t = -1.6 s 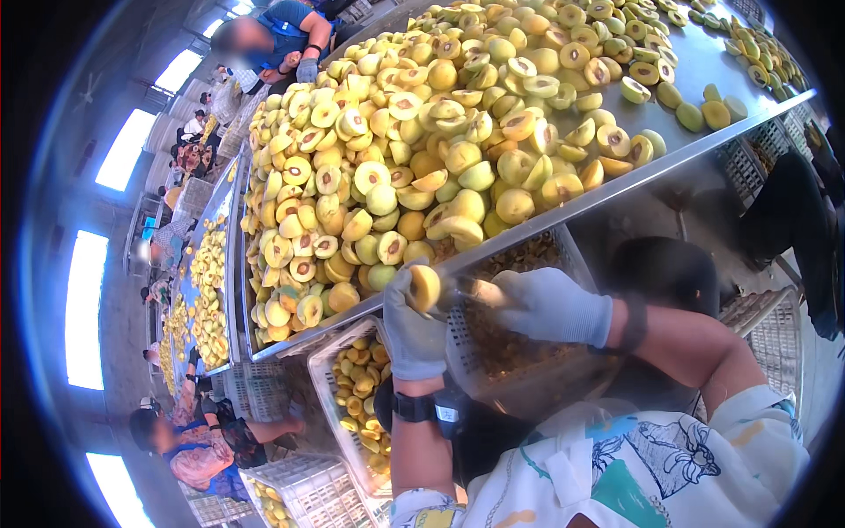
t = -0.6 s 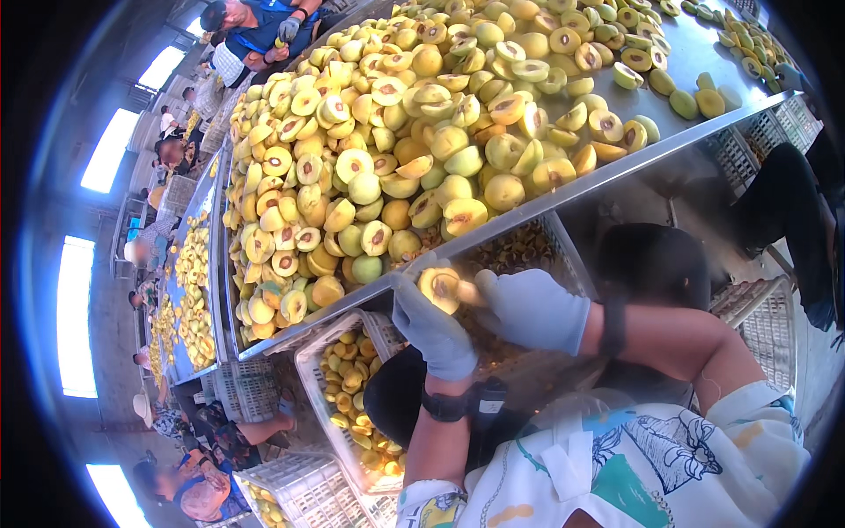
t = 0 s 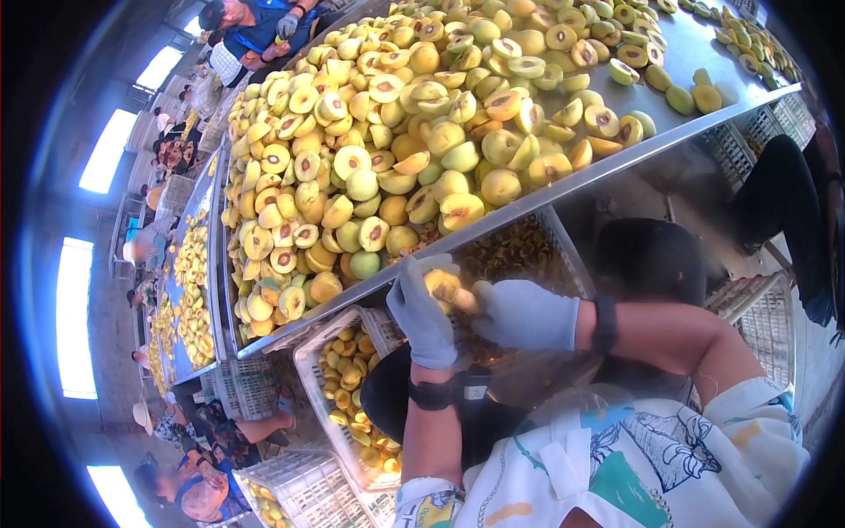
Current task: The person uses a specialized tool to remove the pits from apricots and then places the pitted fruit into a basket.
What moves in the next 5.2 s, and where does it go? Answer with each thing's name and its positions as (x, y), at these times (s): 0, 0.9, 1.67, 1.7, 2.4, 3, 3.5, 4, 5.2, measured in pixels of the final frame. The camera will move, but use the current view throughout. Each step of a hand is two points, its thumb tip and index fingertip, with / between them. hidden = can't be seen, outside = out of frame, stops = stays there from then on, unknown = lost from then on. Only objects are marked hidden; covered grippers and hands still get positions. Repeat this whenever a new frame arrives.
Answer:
wooden-handled pitting tool: (463, 300) (469, 301) (466, 303) (465, 303) (470, 310) (541, 279) (541, 289) (540, 298) hidden
yellow apricot half: (441, 286) (454, 283) (450, 284) (451, 284) (451, 292) (328, 408) (388, 462) hidden hidden
left hand: (408, 261)/(442, 263) (431, 246)/(461, 266) (410, 253)/(458, 267) (409, 254)/(457, 267) (408, 255)/(439, 269) (301, 404)/(313, 386) (397, 453)/(380, 454) (372, 427)/(367, 428) (364, 404)/(360, 395)
right hand: (475, 322)/(484, 307) (469, 322)/(478, 333) (467, 327)/(475, 342) (466, 330)/(474, 343) (473, 336)/(486, 341) (542, 306)/(545, 287) (581, 312)/(582, 300) (549, 322)/(547, 299) (475, 201)/(475, 182)

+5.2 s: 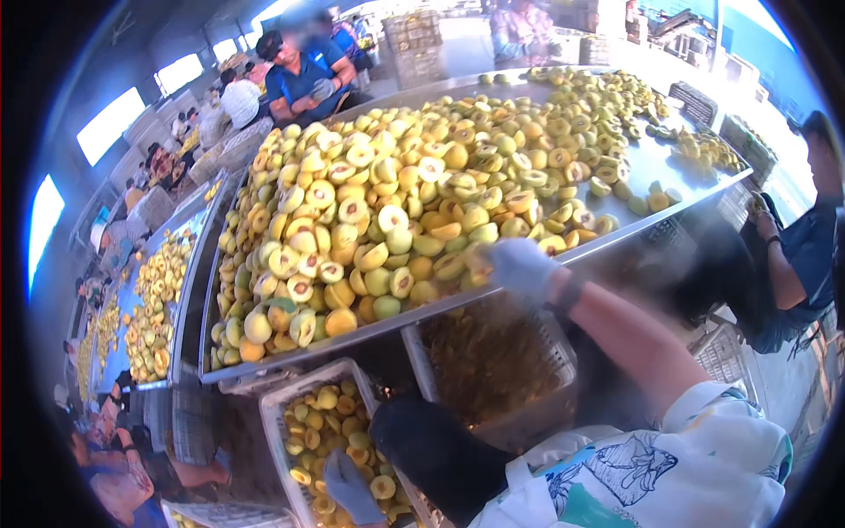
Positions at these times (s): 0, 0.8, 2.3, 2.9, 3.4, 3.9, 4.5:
wooden-handled pitting tool: hidden (482, 346) (475, 367) (483, 367) (514, 395) (480, 341) (476, 313)
yellow apricot half: (478, 263) (468, 363) (457, 361) (463, 361) (344, 425) hidden hidden
yellow apricot half: hidden hidden hidden hidden hidden (362, 309) (425, 312)
left hand: (348, 458)/(341, 450) (450, 340)/(461, 330) (424, 342)/(455, 337) (437, 335)/(465, 339) (331, 413)/(337, 408) (378, 310)/(358, 304) (425, 304)/(430, 301)
right hand: (486, 273)/(485, 260) (476, 362)/(477, 346) (485, 391)/(493, 374) (491, 377)/(500, 397) (528, 402)/(531, 393) (493, 354)/(495, 340) (487, 331)/(478, 314)

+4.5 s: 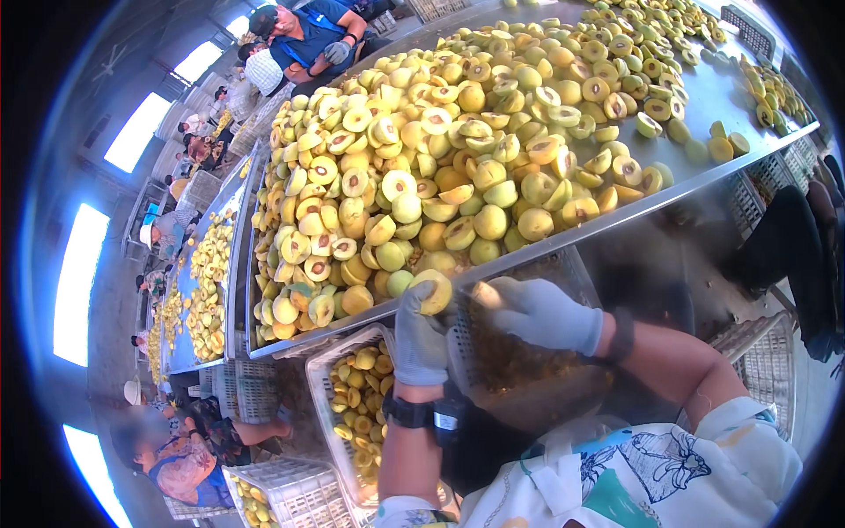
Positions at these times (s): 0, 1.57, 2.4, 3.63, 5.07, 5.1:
wooden-handled pitting tool: (485, 294) (472, 326) (525, 334) (482, 318) (491, 332) (493, 334)
yellow apricot half: (430, 290) (456, 308) (370, 372) hidden hidden hidden
yellow-green apricot half: hidden hidden hidden (442, 311) (468, 318) (468, 318)
left hand: (428, 283)/(438, 276) (424, 286)/(450, 284) (367, 363)/(365, 349) (414, 291)/(445, 281) (435, 298)/(470, 293) (436, 299)/(470, 293)
right hand: (493, 319)/(488, 294) (474, 335)/(488, 356) (539, 346)/(549, 335) (495, 340)/(502, 317) (492, 353)/(503, 362) (493, 354)/(503, 362)

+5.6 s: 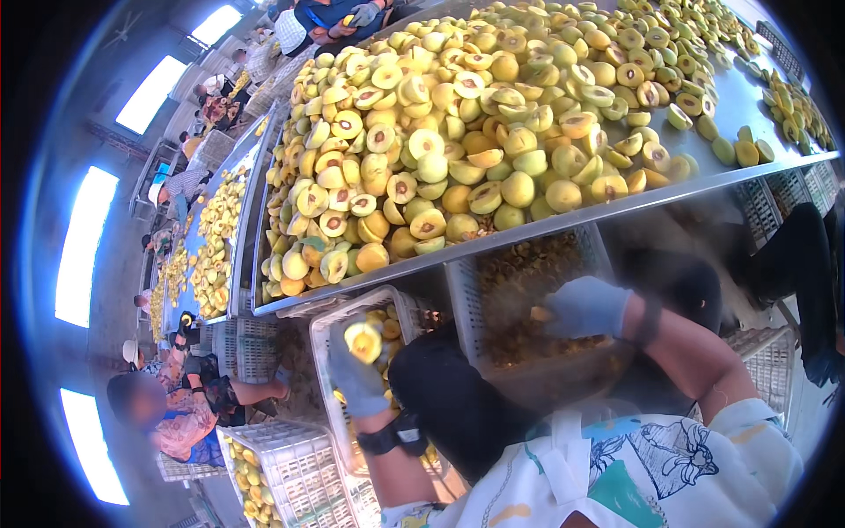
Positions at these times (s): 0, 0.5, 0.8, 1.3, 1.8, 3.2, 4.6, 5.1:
wooden-handled pitting tool: (540, 314) (522, 306) (521, 273) (517, 265) (552, 217) (514, 275) (522, 282) (517, 283)
pale yellow-green apricot half: (428, 223) (431, 218) (424, 220) (457, 211) (490, 202) (491, 267) (510, 261) (505, 259)
left hand: (340, 325)/(358, 321) (438, 219)/(426, 196) (424, 208)/(421, 207) (423, 198)/(402, 190) (494, 202)/(470, 194) (451, 243)/(485, 236) (494, 235)/(515, 240) (485, 236)/(510, 238)
right hand: (555, 326)/(561, 318) (532, 321)/(541, 308) (531, 298)/(539, 282) (523, 292)/(530, 279) (541, 238)/(541, 231) (517, 300)/(532, 287) (521, 303)/(529, 317) (523, 300)/(534, 321)

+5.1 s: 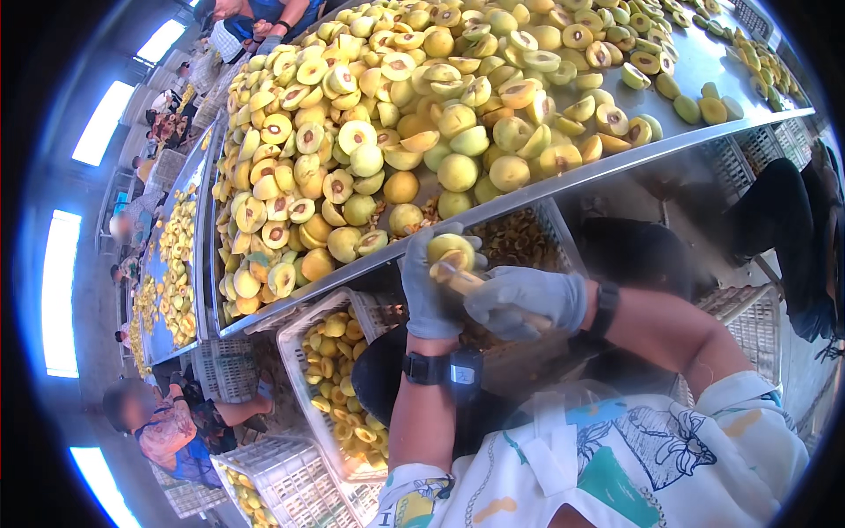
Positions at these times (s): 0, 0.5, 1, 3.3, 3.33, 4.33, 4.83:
wooden-handled pitting tool: (465, 281) (512, 268) hidden (476, 259) (472, 264) (457, 273) (456, 282)
pale yellow-green apricot half: (450, 253) (342, 314) (421, 427) hidden hidden hidden hidden
left hand: (426, 232)/(455, 229) (316, 306)/(333, 283) (425, 429)/(423, 425) (387, 246)/(421, 230) (384, 248)/(420, 231) (389, 254)/(416, 233) (391, 244)/(424, 232)
right hand: (472, 299)/(489, 319) (522, 286)/(533, 276) (546, 279)/(554, 266) (489, 286)/(498, 263) (485, 288)/(494, 265) (466, 304)/(464, 283) (462, 315)/(463, 307)

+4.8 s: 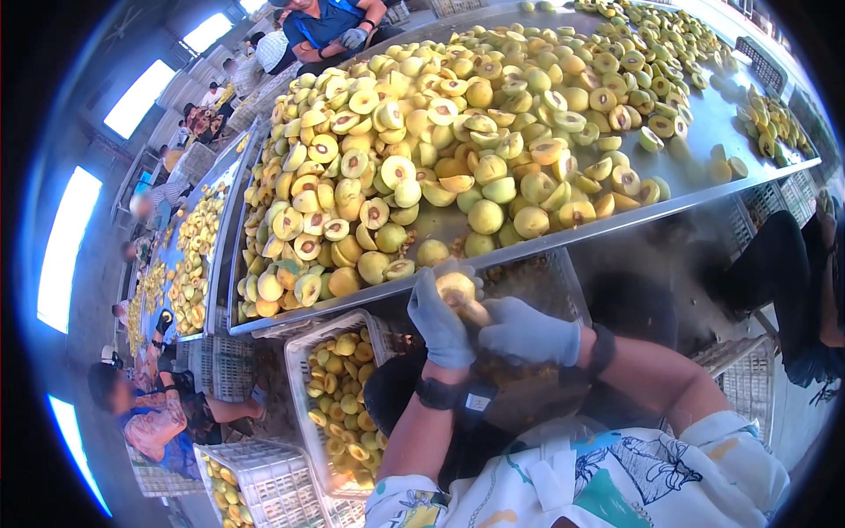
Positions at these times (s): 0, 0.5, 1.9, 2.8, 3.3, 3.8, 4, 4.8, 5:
wooden-handled pitting tool: (474, 312) (476, 317) (517, 253) (491, 306) (479, 310) (484, 328) (498, 339) (515, 339) (503, 315)
yellow apricot half: hidden hidden (473, 256) (462, 300) (463, 305) (477, 307) (457, 305) hidden hidden
yellow apricot half: (432, 253) (432, 253) (432, 253) (432, 253) (432, 253) (432, 253) (432, 253) (417, 248) (413, 246)
left hand: (422, 270)/(451, 264) (431, 268)/(458, 268) (472, 269)/(473, 243) (446, 290)/(459, 278) (431, 289)/(458, 280) (445, 277)/(474, 285) (439, 276)/(459, 291) (443, 251)/(417, 242) (425, 238)/(406, 230)
right hand: (476, 340)/(477, 335) (483, 346)/(486, 344) (510, 274)/(505, 271) (498, 325)/(506, 306) (486, 335)/(495, 318) (486, 348)/(491, 352) (517, 358)/(518, 356) (528, 345)/(526, 337) (518, 332)/(521, 321)

